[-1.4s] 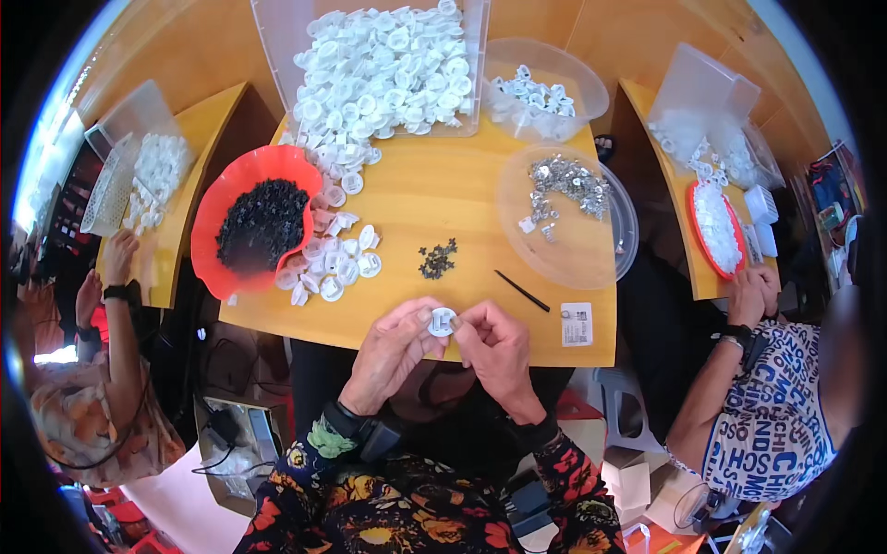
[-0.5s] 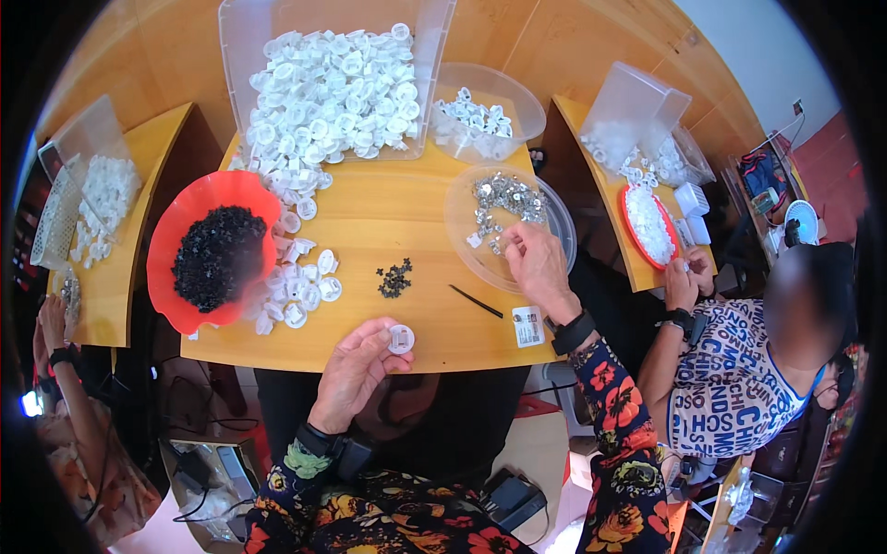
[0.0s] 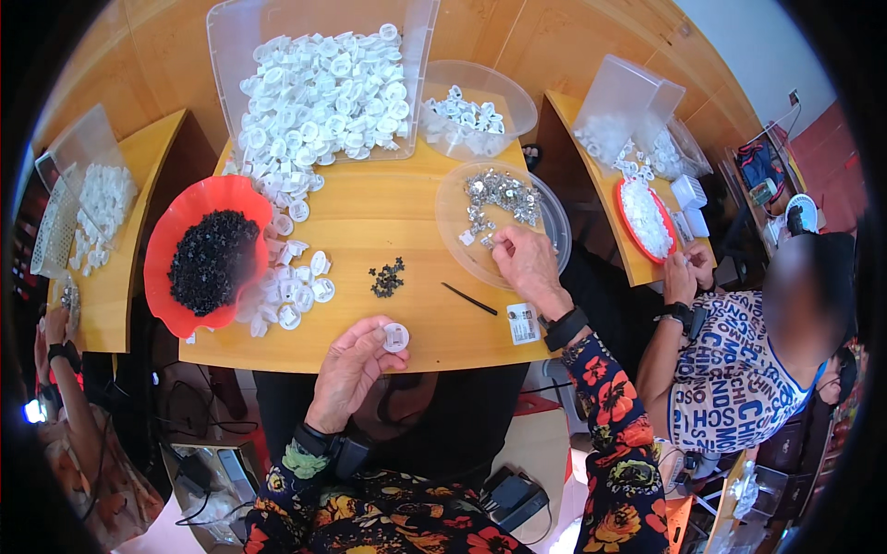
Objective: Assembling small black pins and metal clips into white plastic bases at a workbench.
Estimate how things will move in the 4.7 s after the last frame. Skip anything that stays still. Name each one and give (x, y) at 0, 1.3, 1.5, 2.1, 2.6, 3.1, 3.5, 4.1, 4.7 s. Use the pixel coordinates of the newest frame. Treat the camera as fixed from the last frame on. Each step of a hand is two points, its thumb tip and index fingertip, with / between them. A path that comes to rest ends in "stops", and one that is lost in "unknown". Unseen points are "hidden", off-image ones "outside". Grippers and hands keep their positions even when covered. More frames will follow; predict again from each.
small metal clip: (492, 242) (398, 317) (392, 323) (390, 324) (390, 328) (389, 332) hidden hidden hidden
right hand: (501, 244)/(502, 243) (408, 319)/(403, 309) (400, 326)/(394, 320) (401, 330)/(395, 322) (393, 344)/(392, 331) (404, 340)/(403, 329) (400, 343)/(397, 334) (404, 344)/(403, 334) (408, 348)/(400, 341)

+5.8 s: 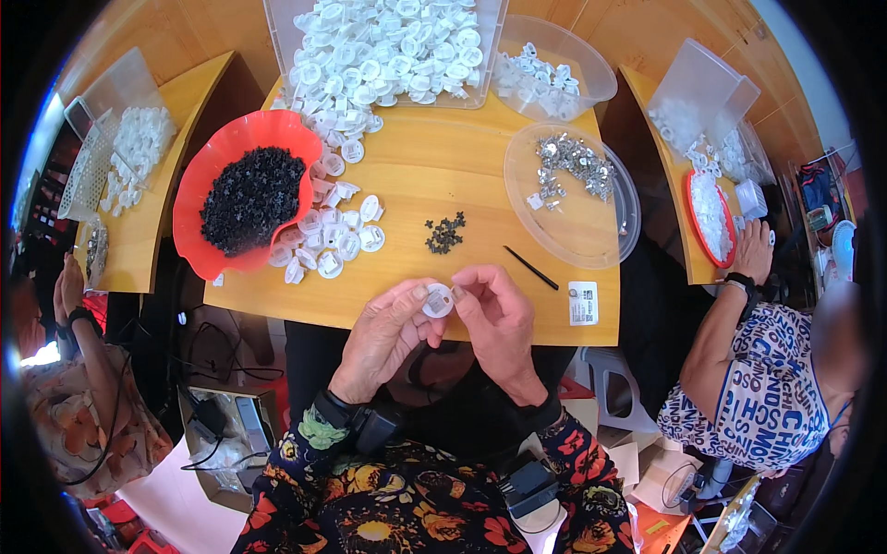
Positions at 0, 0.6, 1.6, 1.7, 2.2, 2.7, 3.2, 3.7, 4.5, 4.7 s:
left hand: (415, 287)/(442, 289) (419, 289)/(443, 289) (438, 306)/(457, 296) (439, 307)/(458, 297) (437, 301)/(458, 295) (433, 304)/(453, 299) (426, 301)/(445, 295) (432, 305)/(451, 296) (420, 294)/(444, 288) (404, 287)/(433, 285)
right hand: (455, 295)/(459, 286) (445, 308)/(439, 288) (459, 301)/(460, 284) (460, 301)/(460, 284) (464, 299)/(466, 289) (463, 302)/(466, 296) (444, 221)/(439, 219) (430, 221)/(427, 217) (420, 233)/(422, 232) (442, 243)/(437, 236)

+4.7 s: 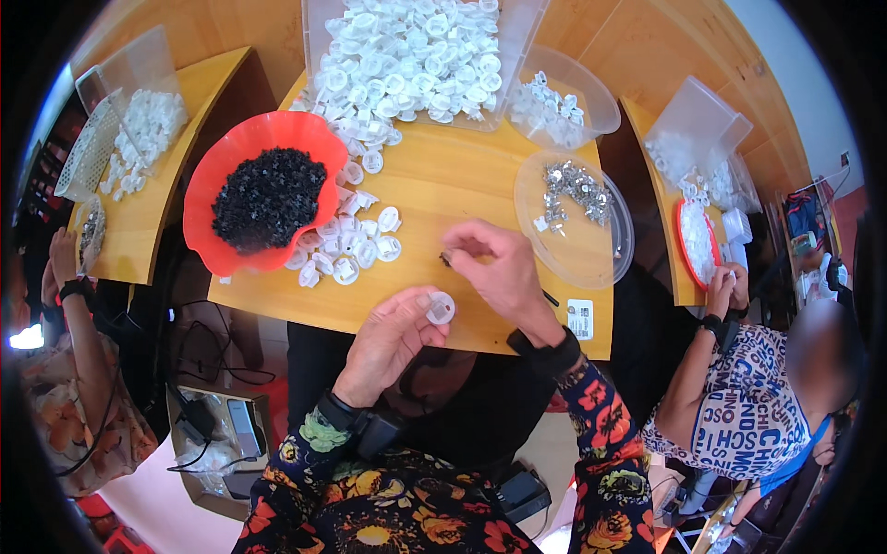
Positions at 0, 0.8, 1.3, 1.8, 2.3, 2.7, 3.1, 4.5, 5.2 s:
small black pin: (446, 251) (459, 296) (456, 300) (451, 301) (453, 303) (454, 303) (455, 304) (451, 302) (454, 314)
right hand: (455, 257)/(451, 250) (466, 299)/(467, 286) (466, 305)/(469, 295) (460, 308)/(465, 299) (462, 309)/(467, 302) (463, 310)/(468, 303) (464, 310)/(471, 306) (475, 300)/(469, 292) (468, 325)/(456, 299)

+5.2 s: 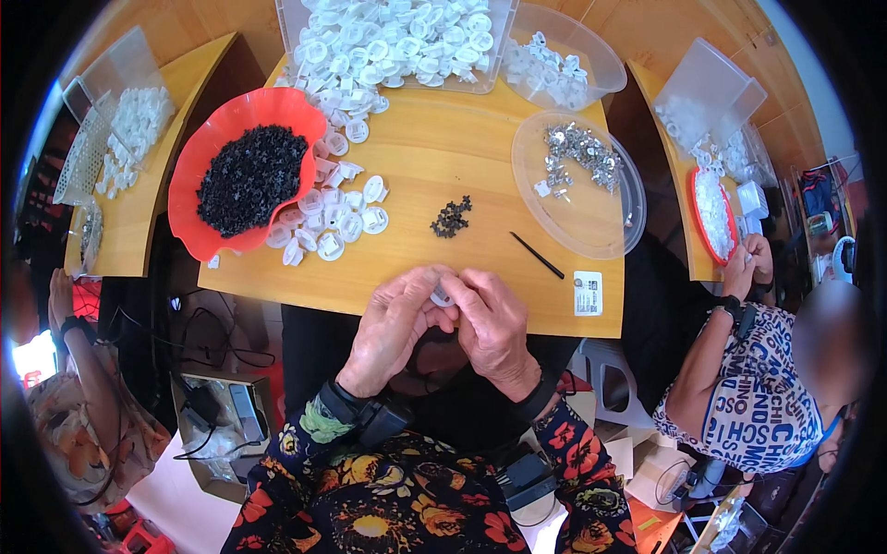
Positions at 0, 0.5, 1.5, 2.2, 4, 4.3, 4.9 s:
white round plastic base: (441, 294) (449, 300) (448, 296) (442, 289) (605, 51) hidden hidden
white round plastic base: (374, 190) (374, 190) (374, 190) (374, 190) (374, 190) (374, 190) (424, 257)
left hand: (423, 272)/(454, 279) (432, 286)/(460, 280) (439, 284)/(458, 283) (434, 282)/(454, 275) (443, 275)/(464, 269) (441, 283)/(459, 278) (404, 264)/(426, 248)
right hand: (464, 300)/(448, 273) (455, 308)/(456, 283) (452, 312)/(454, 282) (460, 281)/(466, 264) (596, 63)/(607, 65) (416, 156)/(424, 151) (438, 248)/(431, 243)

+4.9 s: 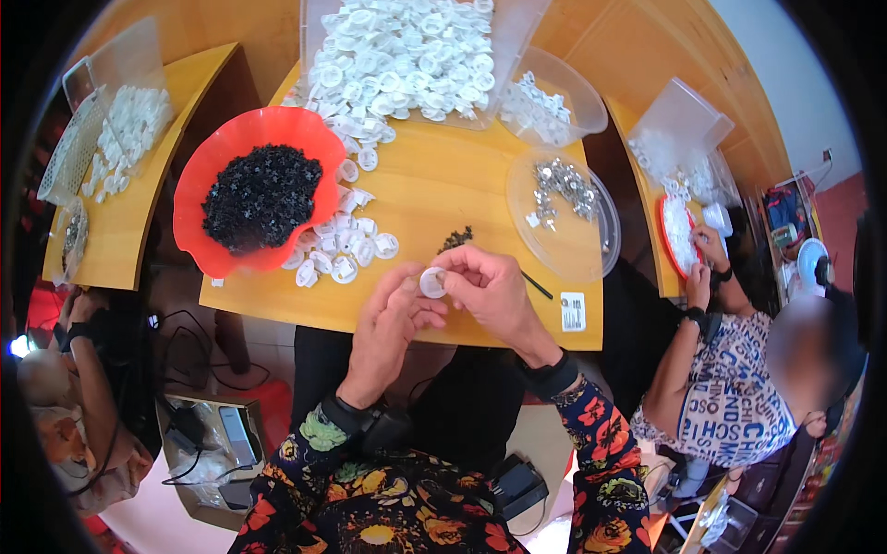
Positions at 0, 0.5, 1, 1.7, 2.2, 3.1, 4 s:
white round plastic base: (432, 283) (444, 300) (442, 295) (434, 297) (449, 312) (451, 301) (455, 301)
left hand: (413, 289)/(432, 274) (428, 290)/(452, 288) (426, 286)/(447, 285) (426, 288)/(444, 279) (428, 292)/(447, 295) (435, 293)/(449, 288) (438, 293)/(450, 291)
right hand: (445, 274)/(437, 270) (459, 293)/(453, 289) (457, 291)/(446, 280) (447, 300)/(441, 285) (461, 302)/(454, 294) (555, 245)/(548, 238) (478, 299)/(479, 290)

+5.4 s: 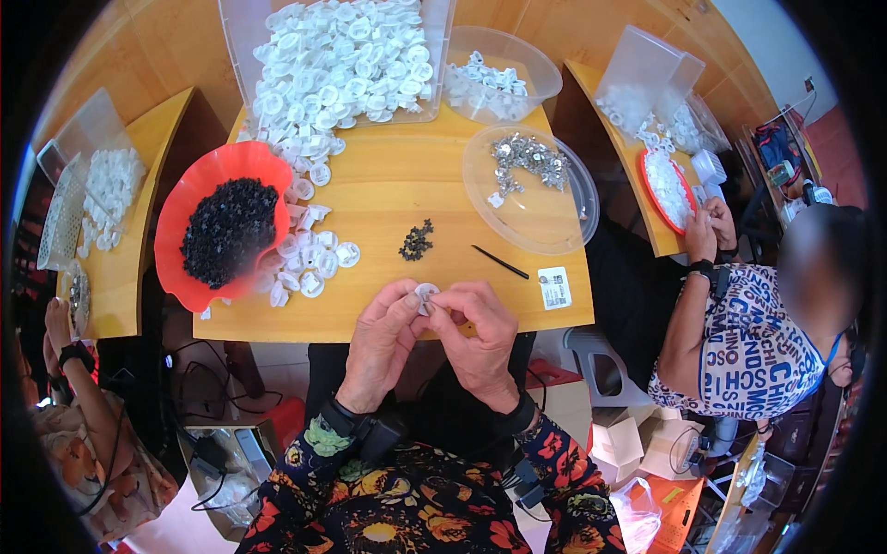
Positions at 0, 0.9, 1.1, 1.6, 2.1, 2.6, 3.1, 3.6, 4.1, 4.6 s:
left hand: (408, 296)/(421, 287) (405, 295)/(417, 286) (409, 297)/(419, 287) (410, 297)/(422, 291) (398, 290)/(421, 292) (399, 295)/(426, 293) (396, 295)/(422, 292) (397, 299)/(422, 292) (396, 299)/(427, 301) (408, 304)/(430, 303)
right hand: (435, 310)/(440, 299) (428, 307)/(429, 305) (426, 304)/(429, 302) (425, 305)/(431, 306) (420, 319)/(421, 297) (420, 317)/(420, 293) (418, 317)/(417, 296) (421, 324)/(414, 300) (460, 288)/(452, 280) (451, 297)/(445, 293)

